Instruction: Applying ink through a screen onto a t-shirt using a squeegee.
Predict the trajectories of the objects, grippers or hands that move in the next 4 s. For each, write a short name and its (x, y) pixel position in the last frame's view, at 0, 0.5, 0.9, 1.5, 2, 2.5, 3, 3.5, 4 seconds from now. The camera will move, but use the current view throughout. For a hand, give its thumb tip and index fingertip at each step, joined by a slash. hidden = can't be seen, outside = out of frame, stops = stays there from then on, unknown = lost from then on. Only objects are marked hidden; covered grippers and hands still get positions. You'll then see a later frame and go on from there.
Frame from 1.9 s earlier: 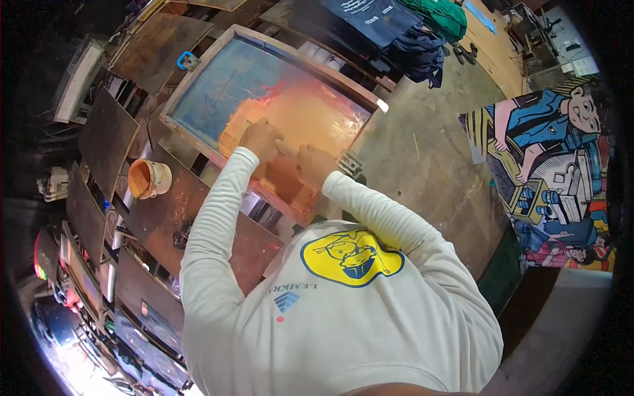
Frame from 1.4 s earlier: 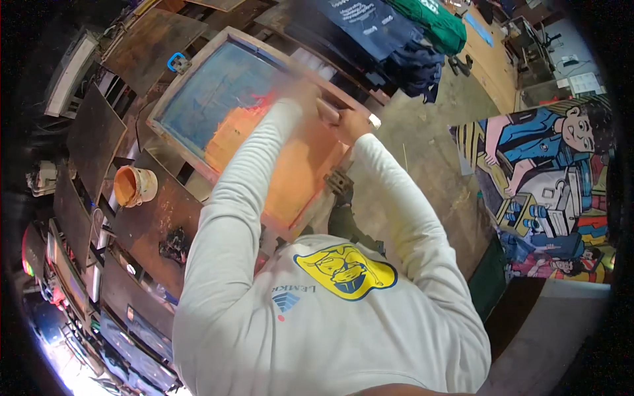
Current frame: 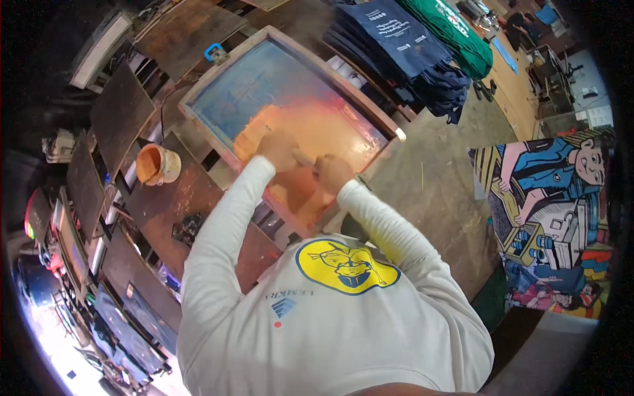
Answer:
wooden squeegee: (305, 161) (306, 156) (285, 148) (318, 192) (298, 173) (268, 143) (285, 155) (277, 152) (252, 129)
left hand: (295, 158)/(292, 152) (299, 153)/(296, 145) (277, 152)/(269, 146) (313, 203)/(303, 196) (300, 186)/(283, 186) (269, 148)/(249, 144) (286, 166)/(267, 161) (276, 162)/(262, 162) (260, 139)/(240, 136)
right hand: (316, 172)/(321, 169) (315, 165)/(323, 162) (297, 149)/(301, 144) (332, 185)/(327, 177) (316, 165)/(311, 160) (283, 139)/(281, 131) (299, 154)/(301, 143) (288, 149)/(290, 138) (262, 130)/(266, 118)

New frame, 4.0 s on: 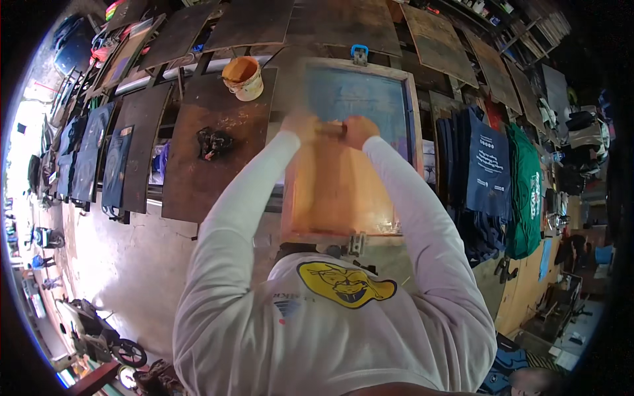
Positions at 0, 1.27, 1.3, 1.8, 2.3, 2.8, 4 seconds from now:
wooden squeegee: (331, 129) (325, 195) (325, 200) (383, 193) (274, 297) (233, 372) (371, 209)
left hand: (329, 140)/(318, 124) (320, 200)/(309, 186) (320, 207)/(309, 193) (286, 261)/(266, 250) (237, 336)/(231, 324) outside/(240, 388) (296, 228)/(303, 224)
right hand: (336, 137)/(347, 132) (338, 200)/(345, 191) (339, 208)/(345, 199) (373, 211)/(371, 211) (291, 303)/(283, 301) (244, 375)/(244, 372) (371, 229)/(374, 214)

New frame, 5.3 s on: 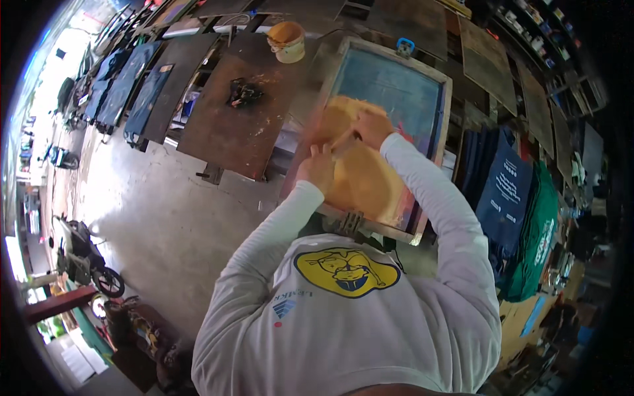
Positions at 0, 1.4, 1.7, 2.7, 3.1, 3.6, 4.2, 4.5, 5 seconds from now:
wooden squeegee: (345, 144) (341, 129) (335, 130) (337, 132) (344, 144) (334, 147) (336, 147) (321, 139) (353, 159)
left hand: (333, 163)/(326, 148) (339, 150)/(334, 142) (332, 150)/(327, 141) (337, 159)/(329, 147) (342, 166)/(334, 155) (329, 168)/(324, 158) (331, 168)/(326, 161) (320, 162)/(309, 155) (342, 177)/(336, 171)
right hand: (356, 133)/(355, 129) (356, 116)/(355, 115) (347, 113)/(345, 111) (351, 119)/(350, 117) (363, 134)/(361, 132) (353, 137)/(353, 136) (353, 136)/(351, 134) (335, 130)/(332, 128) (374, 151)/(373, 148)

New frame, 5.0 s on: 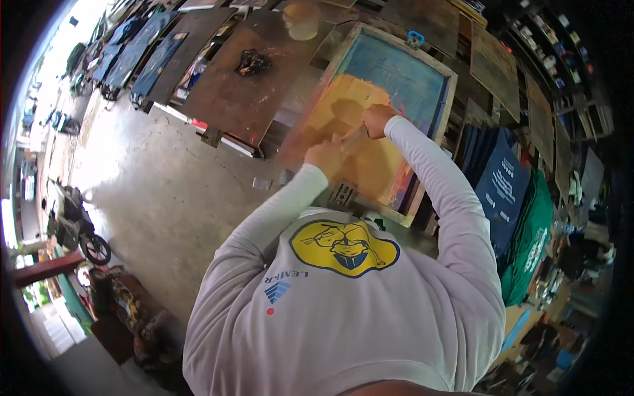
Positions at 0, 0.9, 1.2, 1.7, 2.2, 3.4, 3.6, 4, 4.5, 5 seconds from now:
wooden squeegee: (352, 134) (352, 139) (372, 94) (368, 93) (338, 145) (347, 117) (325, 161) (358, 99) (357, 95) (351, 120)
left hand: (339, 149)/(333, 143) (335, 129)/(340, 122) (361, 95)/(365, 89) (358, 100)/(353, 87) (330, 152)/(326, 132) (341, 121)/(341, 101) (316, 161)/(317, 140) (350, 102)/(347, 87) (350, 98)/(350, 82) (340, 126)/(339, 108)
right hand: (374, 129)/(373, 127) (362, 151)/(371, 152) (379, 107)/(388, 109) (361, 103)/(384, 103) (342, 152)/(359, 151) (358, 127)/(365, 129) (340, 169)/(348, 167) (371, 110)/(380, 109) (368, 104)/(377, 105) (361, 131)/(371, 130)

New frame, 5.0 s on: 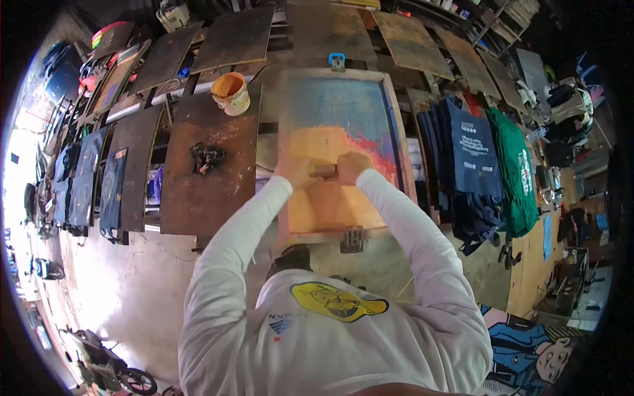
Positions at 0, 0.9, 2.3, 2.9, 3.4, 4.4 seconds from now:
wooden squeegee: (324, 170) (319, 174) (317, 157) (321, 129) (331, 191) (349, 153)
left hand: (317, 181)/(307, 164) (313, 181)/(302, 165) (307, 160)/(298, 146) (310, 132)/(306, 119) (319, 199)/(313, 183) (355, 163)/(342, 145)
right hand: (338, 176)/(345, 170) (335, 178)/(339, 172) (333, 159)/(335, 152) (337, 131)/(340, 129) (349, 189)/(352, 185) (348, 161)/(367, 159)

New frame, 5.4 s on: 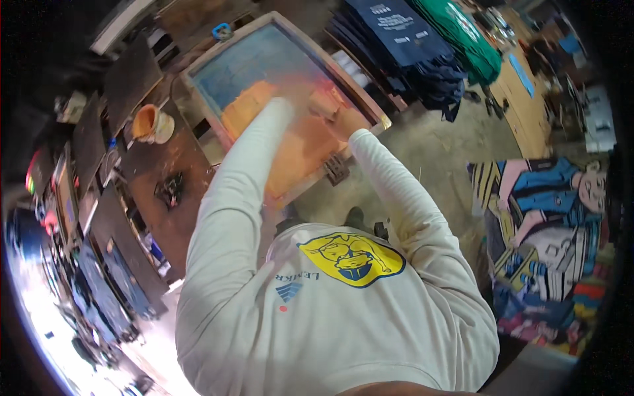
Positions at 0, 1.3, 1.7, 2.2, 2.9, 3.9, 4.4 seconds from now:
wooden squeegee: (323, 107) (285, 128) (267, 122) (262, 121) (240, 121) (237, 121) (241, 106)
left hand: (312, 110)/(307, 95) (274, 123)/(270, 110) (260, 119)/(250, 110) (263, 139)/(249, 135) (260, 133)/(248, 137) (255, 135)/(240, 136) (236, 122)/(229, 118)
right hand: (327, 119)/(337, 123) (290, 139)/(305, 141) (279, 126)/(292, 118) (272, 108)/(271, 105) (236, 101)/(233, 106) (234, 102)/(230, 105) (255, 90)/(257, 87)

